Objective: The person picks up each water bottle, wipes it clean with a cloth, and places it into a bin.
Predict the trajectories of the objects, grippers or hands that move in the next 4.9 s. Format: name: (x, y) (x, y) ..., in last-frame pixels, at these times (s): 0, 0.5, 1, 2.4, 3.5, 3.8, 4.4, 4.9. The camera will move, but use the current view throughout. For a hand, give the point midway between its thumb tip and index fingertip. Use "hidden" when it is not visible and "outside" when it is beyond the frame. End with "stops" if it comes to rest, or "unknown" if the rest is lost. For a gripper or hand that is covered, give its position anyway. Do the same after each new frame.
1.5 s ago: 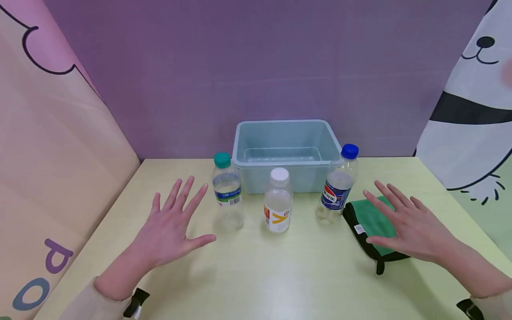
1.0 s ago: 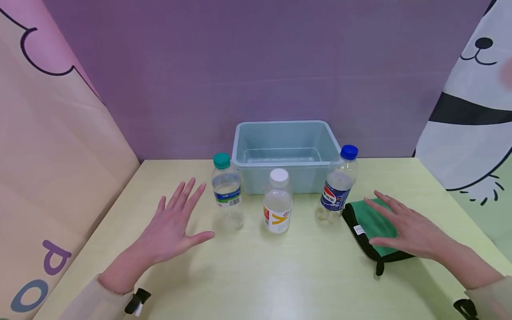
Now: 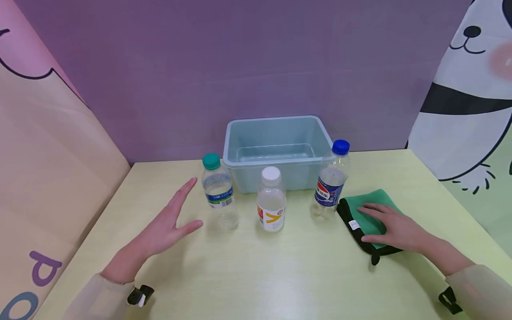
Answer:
clear water bottle with teal cap: (219, 194) (219, 194) (219, 194) (219, 194) (219, 198) (219, 209) (227, 225) (226, 230)
green cloth with black trim: (370, 222) (371, 224) (373, 225) (365, 245) (324, 245) (314, 243) (293, 240) (268, 238)
right hand: (350, 222) (349, 225) (354, 222) (345, 227) (309, 228) (299, 224) (281, 215) (257, 210)

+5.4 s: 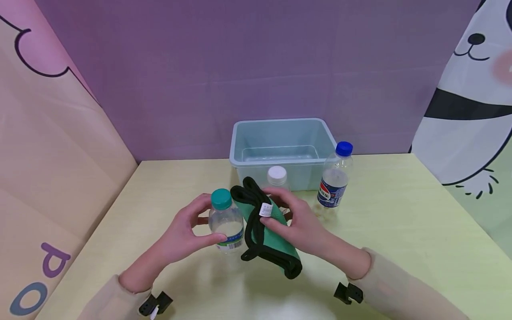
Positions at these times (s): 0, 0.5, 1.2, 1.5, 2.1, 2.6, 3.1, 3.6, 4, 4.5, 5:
green cloth with black trim: (266, 229) (255, 238) (258, 257) (260, 261) (253, 238) (259, 262) (255, 251) (254, 241) (260, 258) (258, 250) (253, 235)
right hand: (255, 204) (240, 210) (242, 229) (243, 235) (238, 212) (243, 234) (241, 224) (239, 217) (243, 234) (241, 226) (237, 214)

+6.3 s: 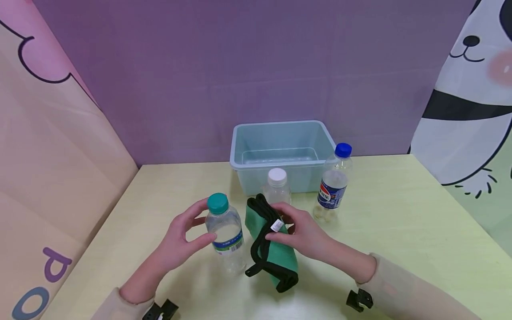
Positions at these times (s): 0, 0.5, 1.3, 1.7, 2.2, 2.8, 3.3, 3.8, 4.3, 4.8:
green cloth with black trim: (272, 244) (273, 244) (271, 239) (262, 233) (253, 244) (256, 252) (251, 236) (257, 257) (251, 242) (251, 243)
right hand: (258, 222) (259, 222) (260, 217) (250, 208) (238, 224) (240, 228) (236, 215) (242, 232) (240, 215) (239, 218)

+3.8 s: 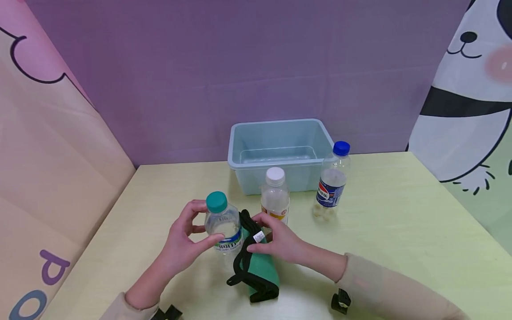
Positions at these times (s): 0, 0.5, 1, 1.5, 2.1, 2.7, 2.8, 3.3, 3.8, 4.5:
green cloth with black trim: (256, 257) (250, 242) (250, 243) (258, 259) (251, 237) (251, 241) (254, 246) (259, 255) (266, 244) (269, 242)
right hand: (241, 232) (238, 215) (237, 218) (241, 234) (235, 214) (237, 217) (238, 223) (242, 231) (253, 222) (256, 221)

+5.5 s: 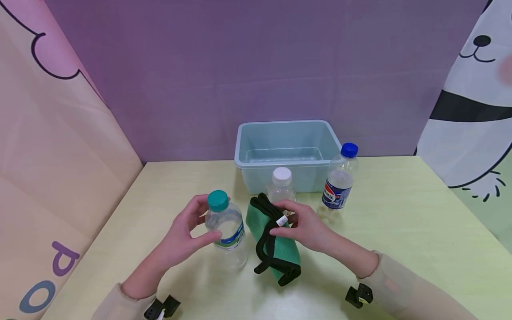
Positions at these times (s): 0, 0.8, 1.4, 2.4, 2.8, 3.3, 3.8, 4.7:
green cloth with black trim: (274, 240) (275, 240) (274, 237) (262, 258) (257, 243) (256, 233) (265, 256) (257, 237)
right hand: (263, 217) (264, 218) (262, 214) (245, 238) (241, 221) (239, 213) (244, 235) (242, 220)

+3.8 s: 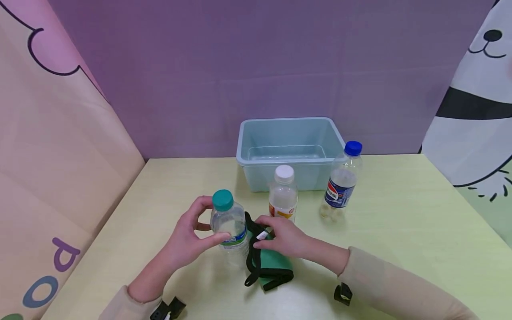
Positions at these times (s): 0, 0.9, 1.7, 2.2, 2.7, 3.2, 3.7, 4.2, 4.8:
green cloth with black trim: (266, 254) (259, 236) (263, 253) (256, 229) (268, 252) (263, 253) (257, 230) (266, 233) (272, 235)
right hand: (246, 234) (244, 218) (246, 233) (240, 209) (247, 234) (246, 233) (243, 212) (255, 217) (261, 219)

